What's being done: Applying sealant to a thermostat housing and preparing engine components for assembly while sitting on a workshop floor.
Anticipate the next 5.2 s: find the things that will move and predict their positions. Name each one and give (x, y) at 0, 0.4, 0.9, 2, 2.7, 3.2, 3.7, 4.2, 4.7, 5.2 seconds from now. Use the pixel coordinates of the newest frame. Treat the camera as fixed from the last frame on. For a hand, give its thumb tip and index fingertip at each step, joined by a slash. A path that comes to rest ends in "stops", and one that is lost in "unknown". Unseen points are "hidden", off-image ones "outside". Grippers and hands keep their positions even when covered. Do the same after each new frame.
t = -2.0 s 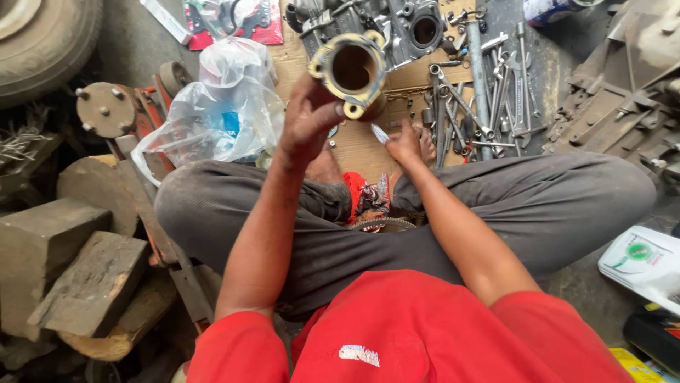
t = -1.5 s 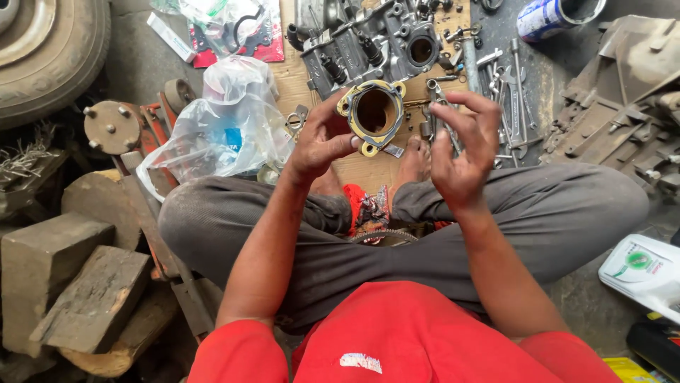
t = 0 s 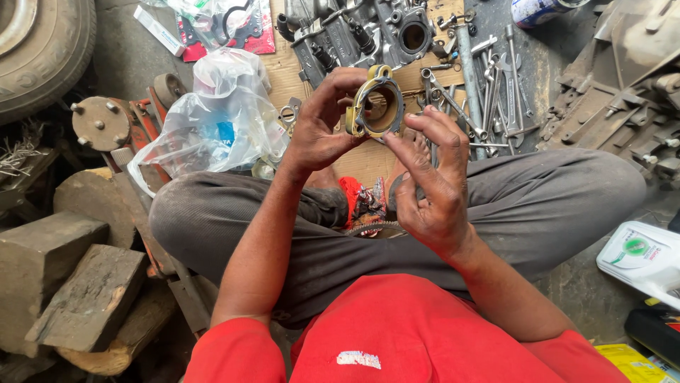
left hand: (376, 137)/(369, 83) (376, 130)/(367, 80) (375, 135)/(366, 80) (372, 125)/(357, 74) (374, 124)/(359, 77) (372, 124)/(356, 74) (374, 123)/(357, 76) (377, 121)/(363, 78) (378, 123)/(364, 79) (378, 117)/(358, 76)
right hand: (415, 173)/(388, 136) (419, 164)/(395, 128) (433, 142)/(405, 119) (425, 158)/(400, 132) (422, 151)/(392, 126) (425, 145)/(401, 124) (425, 143)/(409, 112) (414, 153)/(377, 123) (413, 143)/(382, 131) (417, 158)/(387, 126)

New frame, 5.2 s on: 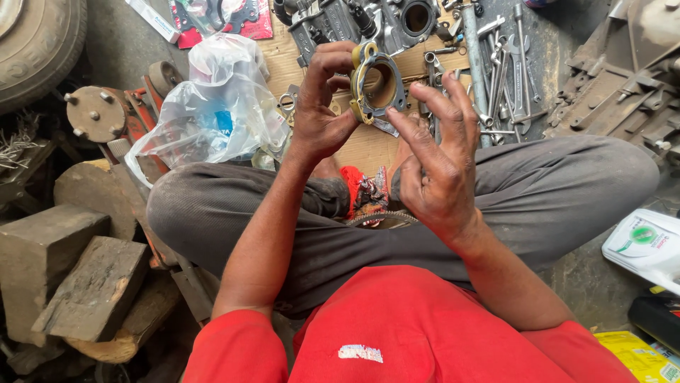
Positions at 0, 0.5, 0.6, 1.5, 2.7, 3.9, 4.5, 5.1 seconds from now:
brass-colored thermostat housing: (375, 82) (375, 82) (374, 83) (375, 81) (376, 81) (390, 95) stops
left hand: (381, 104)/(359, 62) (377, 101)/(356, 60) (376, 100)/(357, 62) (376, 100)/(357, 61) (379, 104)/(364, 58) (388, 115)/(384, 70) stops
right hand: (421, 147)/(390, 113) (426, 138)/(401, 104) (428, 136)/(402, 97) (411, 144)/(372, 117) (436, 127)/(402, 102) (418, 118)/(375, 113) (435, 90)/(403, 75) (454, 87)/(416, 77)

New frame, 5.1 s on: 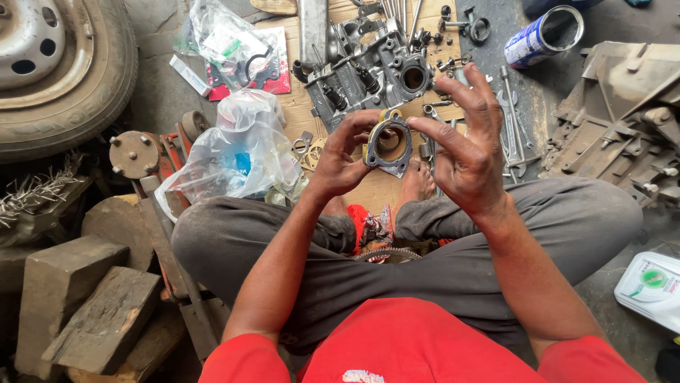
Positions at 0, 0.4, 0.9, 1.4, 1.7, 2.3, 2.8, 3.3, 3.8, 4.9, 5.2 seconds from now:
right hand: (444, 133)/(411, 125) (450, 135)/(409, 117) (446, 137)/(405, 110) (429, 126)/(395, 119) (437, 130)/(401, 118) (417, 146)/(386, 129) (410, 154)/(378, 138) (409, 161)/(376, 149) (411, 163)/(376, 152) (455, 146)/(413, 119) (425, 156)/(401, 121)

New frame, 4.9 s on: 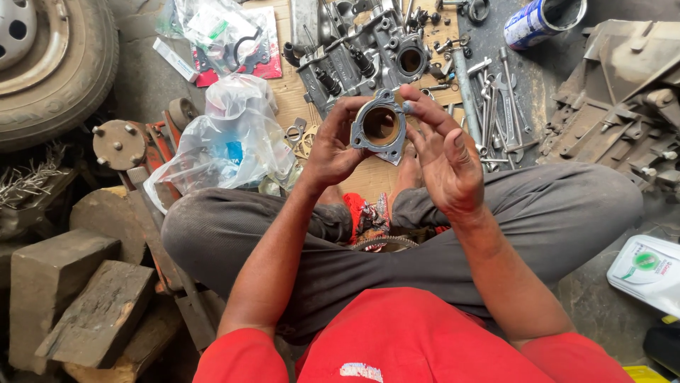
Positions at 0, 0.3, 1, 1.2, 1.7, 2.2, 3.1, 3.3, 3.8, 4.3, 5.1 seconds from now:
brass-colored thermostat housing: (379, 124) (378, 126) (372, 119) (371, 118) (372, 119) (373, 118) (382, 130) (385, 133) (388, 132) (387, 133) (392, 141)
left hand: (383, 149)/(373, 104) (383, 149)/(373, 104) (381, 148)/(366, 104) (381, 147)/(367, 104) (379, 147)/(366, 106) (382, 148)/(368, 103) (383, 155)/(376, 109) (386, 156)/(380, 111) (387, 156)/(380, 113) (385, 158)/(381, 113) (386, 163)/(390, 123)
right hand: (458, 134)/(413, 106) (426, 146)/(400, 108) (437, 171)/(401, 129) (427, 186)/(398, 135) (415, 194)/(392, 146) (430, 180)/(402, 131) (445, 158)/(440, 103) (434, 163)/(430, 101) (396, 166)/(422, 100) (398, 157)/(421, 93) (451, 122)/(434, 72)

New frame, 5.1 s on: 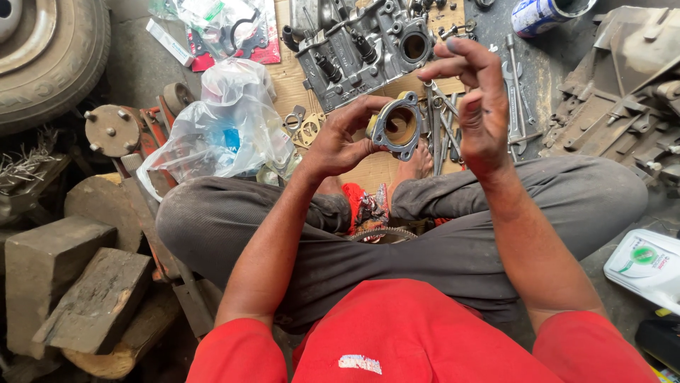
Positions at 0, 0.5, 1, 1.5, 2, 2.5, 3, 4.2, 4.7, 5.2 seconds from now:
brass-colored thermostat housing: (396, 126) (400, 129) (402, 133) (400, 134) (400, 133) (401, 130) (380, 109) (373, 102) (366, 96) (368, 95)
left hand: (390, 148)/(395, 106) (394, 155)/(398, 110) (393, 157)/(400, 111) (391, 156)/(398, 111) (393, 155)/(400, 111) (392, 155)/(397, 109) (384, 138)/(376, 90) (382, 120)/(355, 82) (379, 116)/(349, 80) (376, 111)/(349, 80)
right hand: (462, 105)/(445, 51) (456, 116)/(430, 59) (461, 120)/(421, 60) (441, 134)/(416, 60) (442, 115)/(418, 97) (447, 110)/(417, 100) (423, 163)/(427, 127) (364, 171)/(376, 129) (392, 168)/(404, 126) (390, 137)/(394, 103)

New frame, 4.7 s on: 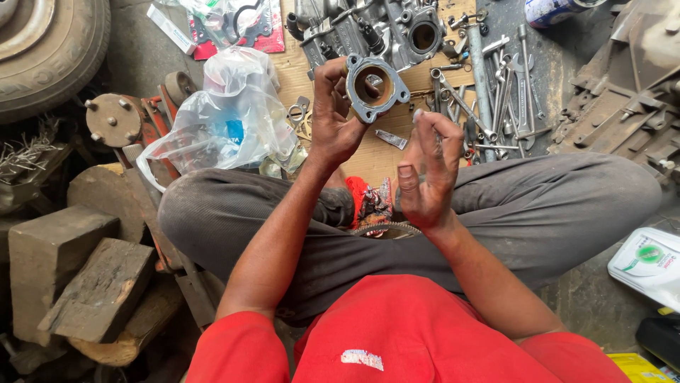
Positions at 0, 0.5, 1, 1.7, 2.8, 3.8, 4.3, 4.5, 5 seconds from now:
brass-colored thermostat housing: (374, 87) (376, 86) (376, 86) (355, 72) (403, 66) (398, 36) (433, 87) (433, 84) (481, 60)
red patterned rag: (369, 200) (369, 200) (369, 200) (360, 199) (367, 202) (378, 211) stops
left hand: (387, 108)/(357, 70) (384, 103)/(356, 70) (382, 99)/(353, 67) (375, 96)/(339, 60) (399, 87)/(392, 52) (391, 58)/(380, 21) (409, 103)/(445, 81) (411, 109)/(438, 76) (388, 25)/outside
right hand: (399, 162)/(412, 119) (397, 130)/(402, 95) (433, 139)/(410, 100) (366, 201)/(357, 188) (369, 199)/(369, 188) (506, 75)/(524, 53) (444, 109)/(479, 41) (418, 113)/(453, 33) (458, 69)/(505, 45)

